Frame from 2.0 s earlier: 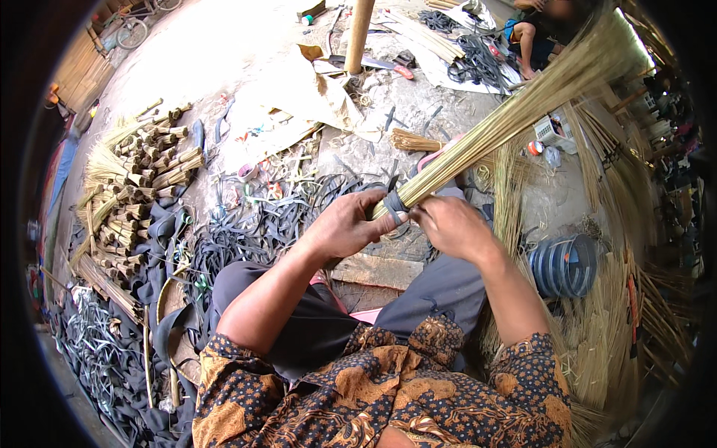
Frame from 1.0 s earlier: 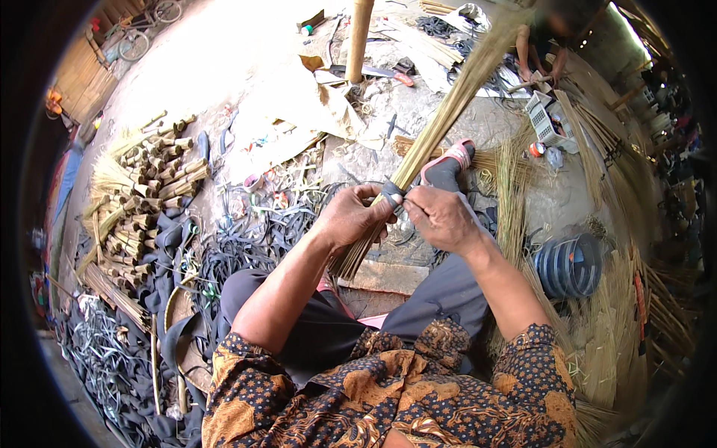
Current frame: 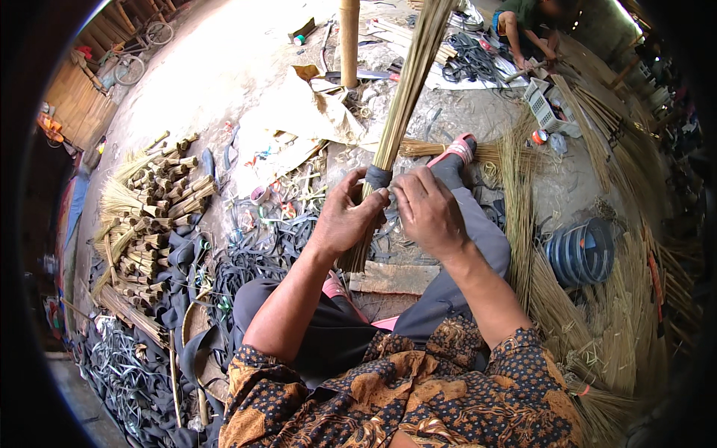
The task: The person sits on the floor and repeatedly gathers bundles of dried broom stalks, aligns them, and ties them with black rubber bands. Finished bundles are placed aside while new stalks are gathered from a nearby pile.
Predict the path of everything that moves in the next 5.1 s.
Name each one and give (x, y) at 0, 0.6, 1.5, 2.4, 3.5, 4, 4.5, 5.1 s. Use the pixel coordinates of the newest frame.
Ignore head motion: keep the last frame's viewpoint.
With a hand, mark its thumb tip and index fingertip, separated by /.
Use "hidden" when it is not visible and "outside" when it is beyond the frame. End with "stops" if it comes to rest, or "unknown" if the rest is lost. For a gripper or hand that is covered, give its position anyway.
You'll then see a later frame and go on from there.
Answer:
tied bundle of broom stalks: (399, 114) (345, 145) (322, 152) (311, 156) hidden hidden hidden hidden
bundle of greenish broom stalks: (519, 215) (519, 215) (519, 215) (519, 215) (519, 215) (551, 225) (539, 212) (547, 214)
black rubber band: (378, 177) (374, 225) (382, 240) (358, 228) hidden hidden hidden hidden
left hand: (384, 191)/(379, 176) (383, 165)/(379, 172) (379, 190)/(372, 205) (365, 231)/(355, 220) (247, 194)/(249, 195) (244, 204)/(243, 207) (249, 210)/(247, 214) (257, 206)/(254, 211)
right hand: (401, 194)/(403, 177) (375, 287)/(377, 283) (466, 240)/(465, 223) (481, 257)/(481, 253) (518, 280)/(535, 291) (503, 269)/(526, 282) (493, 258)/(520, 261) (509, 252)/(514, 253)

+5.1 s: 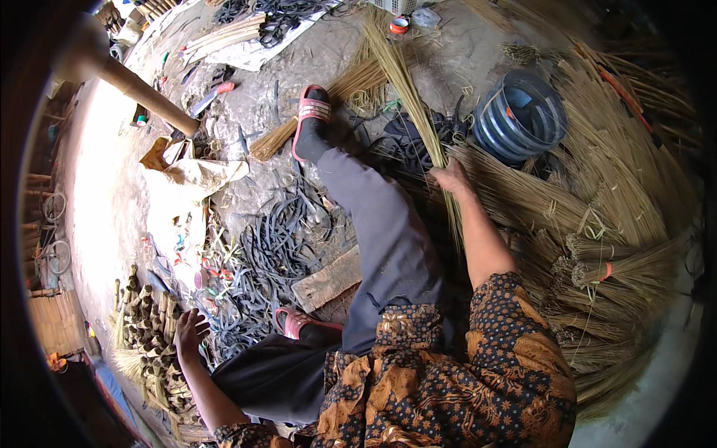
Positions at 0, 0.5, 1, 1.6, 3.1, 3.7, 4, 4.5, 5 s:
bundle of greenish broom stalks: (423, 125) (408, 130) (427, 99) (231, 196) (240, 236) (154, 256) (212, 213) (244, 206) (255, 215)
thin bunch of loose stalks: hidden hidden hidden hidden (293, 224) (450, 146) (406, 166) stops
left hand: (192, 309)/(196, 310) (190, 306)/(195, 306) (195, 279)/(200, 274) (302, 256)/(300, 249) (290, 266)/(291, 258) (213, 277)/(213, 277) (271, 278)/(266, 271) (306, 261)/(295, 249) (320, 257)/(316, 247)
right hand: (432, 170)/(441, 163) (419, 178)/(430, 170) (417, 135)/(421, 134) (217, 244)/(221, 215) (287, 229)/(289, 232) (447, 164)/(464, 155) (342, 184)/(341, 132) (207, 278)/(203, 263) (248, 273)/(242, 264)

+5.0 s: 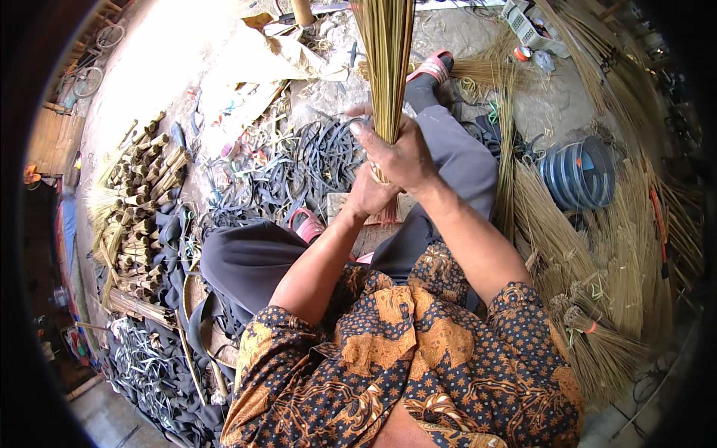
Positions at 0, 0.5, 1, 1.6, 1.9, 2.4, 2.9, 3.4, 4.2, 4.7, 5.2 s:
bundle of greenish broom stalks: (388, 95) (399, 104) (412, 108) (451, 92) (452, 88) (433, 96) (403, 113) (439, 105) (445, 70) (446, 55) (422, 67)
left hand: (403, 171)/(401, 162) (410, 176)/(411, 165) (410, 186)/(412, 177) (420, 200)/(410, 196) (431, 184)/(418, 177) (425, 168)/(420, 156) (407, 188)/(407, 171) (416, 205)/(412, 195) (420, 192)/(416, 189) (404, 191)/(397, 183) (387, 178)/(375, 166)
right hand: (357, 132)/(352, 123) (372, 150)/(367, 141) (381, 162)/(377, 153) (407, 120)/(402, 118) (409, 113)/(404, 108) (391, 116)/(388, 111) (380, 162)/(375, 152) (400, 130)/(397, 129) (403, 111)/(394, 112) (389, 120)/(387, 129) (375, 101)/(366, 108)

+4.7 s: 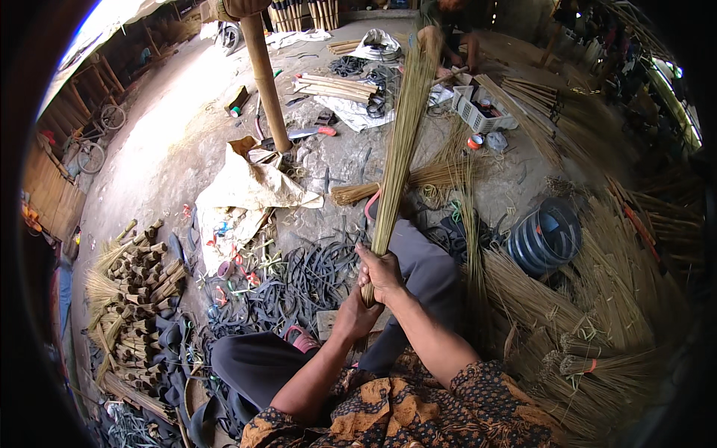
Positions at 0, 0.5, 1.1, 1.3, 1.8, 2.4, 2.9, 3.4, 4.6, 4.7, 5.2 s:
bundle of greenish broom stalks: (397, 179) (376, 197) (266, 212) (255, 216) (270, 206) (325, 188) (331, 200) (321, 184) (360, 210) (348, 212) (338, 203)
black rubber strip: hidden hidden hidden hidden (338, 290) (314, 265) (293, 246) (311, 263) (309, 264) (311, 264) (318, 268)
left hand: (379, 302)/(373, 297) (361, 295)/(351, 285) (272, 254)/(263, 253) (265, 256)/(257, 252) (267, 254)/(257, 254) (290, 255)/(277, 252) (299, 258)/(273, 231) (305, 268)/(298, 265) (319, 278)/(310, 270) (314, 274)/(305, 269) (323, 287)/(324, 275)
right hand: (357, 246)/(357, 254) (342, 234)/(337, 239) (346, 297)/(350, 295) (332, 308)/(338, 308) (336, 286)/(332, 283) (308, 267)/(313, 274) (293, 247)/(296, 269) (336, 279)/(341, 286) (300, 259)/(309, 271) (306, 263)/(309, 272) (333, 274)/(327, 274)

